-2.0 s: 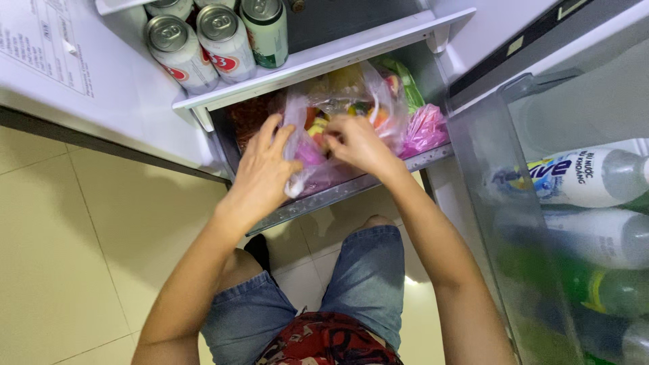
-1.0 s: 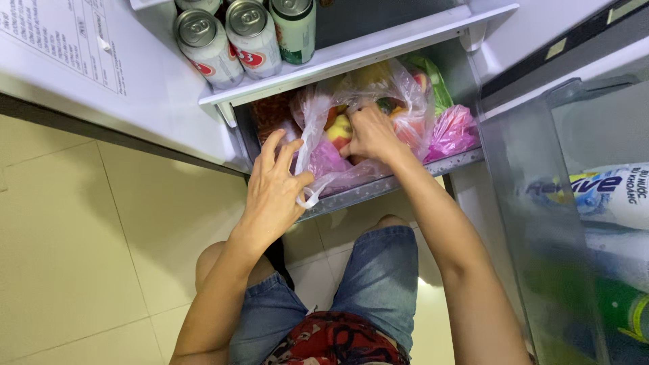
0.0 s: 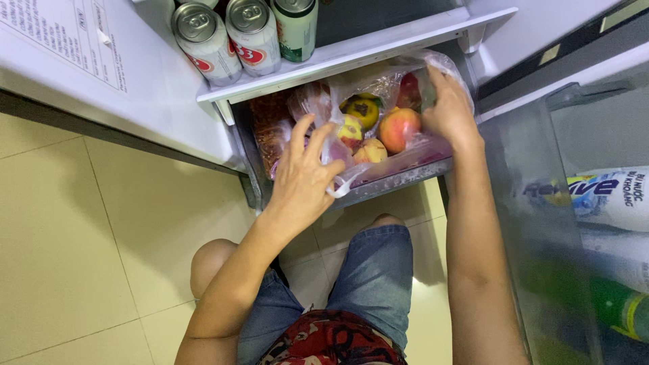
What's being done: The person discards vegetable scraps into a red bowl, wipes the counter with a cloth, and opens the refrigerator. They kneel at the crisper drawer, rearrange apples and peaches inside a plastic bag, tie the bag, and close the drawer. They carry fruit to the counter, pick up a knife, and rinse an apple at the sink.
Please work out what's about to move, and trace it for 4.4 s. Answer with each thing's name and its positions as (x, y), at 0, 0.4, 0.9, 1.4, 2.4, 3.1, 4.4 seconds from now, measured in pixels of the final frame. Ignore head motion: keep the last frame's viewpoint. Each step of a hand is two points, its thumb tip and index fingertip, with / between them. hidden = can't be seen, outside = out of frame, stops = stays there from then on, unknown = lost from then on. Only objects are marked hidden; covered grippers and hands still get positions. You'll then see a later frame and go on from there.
yellow-pink peach: (400, 129) (400, 129) (400, 129) (379, 114) (386, 162) (388, 164) (369, 158)
left hand: (332, 186)/(337, 171) (338, 192)/(345, 176) (337, 189)/(347, 173) (328, 186)/(336, 173) (377, 183)/(364, 159) (366, 176)/(360, 154) (321, 151)/(326, 102)
right hand: (435, 107)/(432, 64) (399, 95)/(403, 86) (402, 76)/(419, 61) (374, 142)/(386, 88) (385, 206)/(405, 143) (385, 202)/(404, 136) (381, 92)/(389, 86)

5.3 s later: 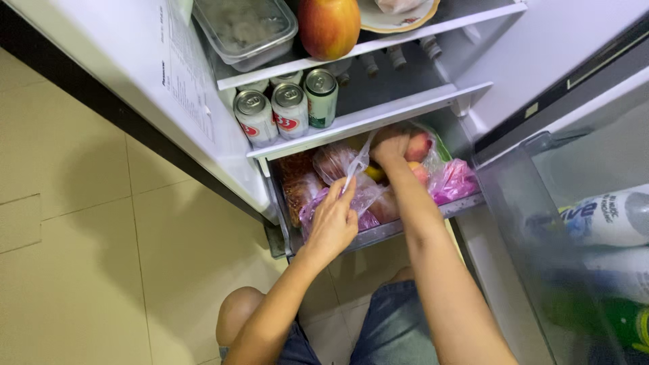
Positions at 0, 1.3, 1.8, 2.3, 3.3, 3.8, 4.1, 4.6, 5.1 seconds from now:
clear plastic fruit bag: (377, 167) (370, 177) (379, 161) (366, 172) (380, 174) (385, 174) (388, 178) (377, 180) (401, 174)
large yellow fruit: hidden (425, 190) (396, 200) (394, 199) (462, 60) hidden hidden hidden hidden
left hand: (349, 211)/(351, 177) (332, 229)/(333, 194) (394, 233)/(369, 190) (342, 205)/(331, 203) (332, 220)/(342, 200) (331, 225)/(341, 201) (342, 223)/(337, 213) (344, 233)/(340, 226) (359, 223)/(359, 200)
right hand: (368, 142)/(381, 129) (475, 182)/(407, 174) (431, 203)/(404, 177) (404, 222)/(419, 180) (430, 87)/(502, 54) outside unknown

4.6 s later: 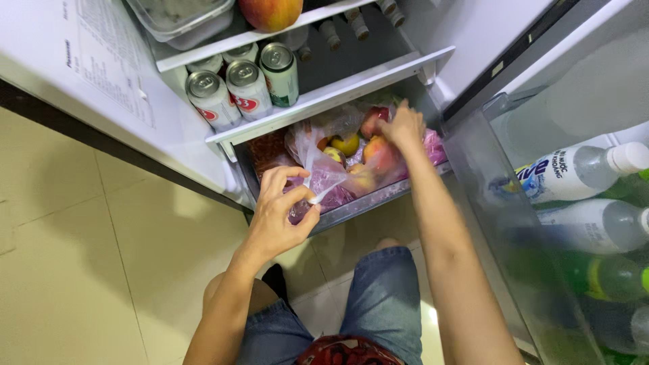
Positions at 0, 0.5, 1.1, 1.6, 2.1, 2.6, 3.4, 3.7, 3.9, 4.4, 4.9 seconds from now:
clear plastic fruit bag: (347, 154) (365, 144) (360, 146) (361, 149) (363, 151) (350, 149) (350, 129) stops
crisper drawer: (360, 206) (360, 206) (360, 206) (360, 206) (360, 206) (360, 206) (360, 206) (358, 202) (352, 189) (346, 145) (346, 144)
left hand: (315, 209)/(310, 202) (329, 198)/(326, 174) (386, 138)/(384, 143) (365, 139)/(363, 132) (361, 143)/(366, 136) (306, 161)/(303, 156) (276, 222)/(265, 207) (284, 251)/(262, 222) (278, 232)/(249, 212) (258, 194)/(239, 188) (266, 186)/(260, 180)
right hand: (379, 115)/(392, 103) (415, 111)/(411, 108) (396, 130)/(393, 126) (374, 137)/(377, 138) (366, 125)/(363, 137) (390, 117)/(392, 117) (382, 212)/(385, 203) (370, 205)/(367, 197) (364, 190)/(361, 181) (348, 149)/(354, 146) (351, 145)/(349, 142)

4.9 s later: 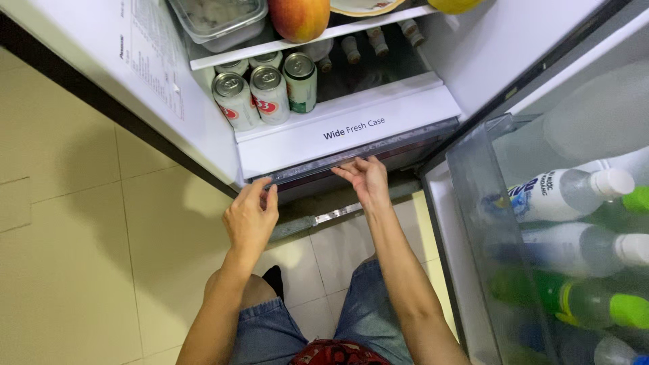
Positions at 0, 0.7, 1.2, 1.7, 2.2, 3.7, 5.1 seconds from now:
crisper drawer: (353, 155) (368, 160) (369, 181) (371, 178) (369, 179) (371, 169) (366, 150)
left hand: (274, 188)/(269, 181) (286, 182)/(281, 179) (278, 176)/(275, 160) (312, 179)/(291, 165) (314, 172)/(302, 155) (294, 159)/(286, 161) (236, 209)/(238, 199)
right hand: (359, 157)/(358, 154) (368, 156)/(361, 158) (383, 181)/(374, 184) (375, 184)/(371, 187) (372, 183)/(367, 184) (372, 178)/(369, 182) (368, 159)/(367, 166)

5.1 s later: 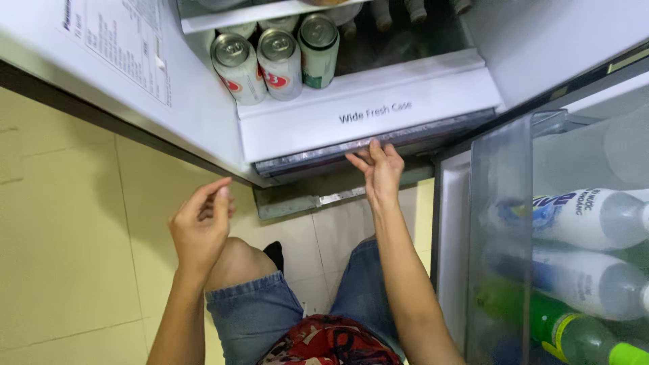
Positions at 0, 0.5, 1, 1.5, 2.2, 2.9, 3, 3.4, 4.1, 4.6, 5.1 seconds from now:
large yellow fruit: hidden outside outside outside outside outside outside outside (287, 294) hidden hidden
red-orange apple: (325, 2) (325, 2) (325, 2) (325, 2) (266, 208) (283, 217) (279, 213) (228, 262) outside hidden hidden
refrigerator door: (553, 248) (553, 248) (553, 248) (553, 248) (553, 248) (553, 248) (553, 248) (553, 248) (553, 248) (553, 248) outside
left hand: (229, 191)/(231, 179) (206, 172)/(173, 158) (226, 127)/(182, 106) (232, 126)/(192, 117) (288, 223)/(277, 170) (310, 224)/(280, 204) (307, 219)/(277, 205) (267, 248)/(244, 244) outside outside outside
right hand: (375, 141)/(373, 148) (380, 137)/(376, 138) (358, 151)/(351, 140) outside (323, 207)/(323, 143) outside outside outside (296, 251)/(383, 205) outside unknown

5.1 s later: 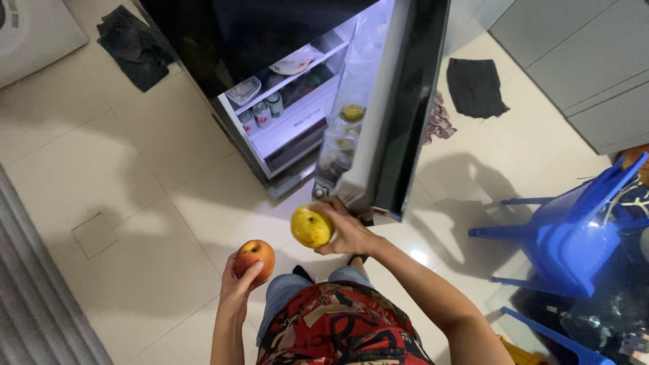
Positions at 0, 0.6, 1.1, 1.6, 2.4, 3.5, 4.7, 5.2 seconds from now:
large yellow fruit: (311, 226) (255, 222) (399, 213) (512, 211) (614, 172) outside outside outside
red-orange apple: (253, 261) (271, 273) (328, 230) (429, 178) (553, 80) outside outside outside
refrigerator door: (380, 117) (335, 105) (283, 104) (283, 104) hidden hidden hidden hidden
left hand: (259, 261)/(250, 249) (277, 278)/(261, 268) (329, 239)/(310, 222) (427, 182)/(410, 172) (554, 75)/(531, 81) outside outside outside
right hand: (320, 253)/(311, 206) (268, 253)/(247, 206) (384, 242)/(390, 200) (488, 226)/(509, 214) (605, 177)/(613, 189) outside outside outside

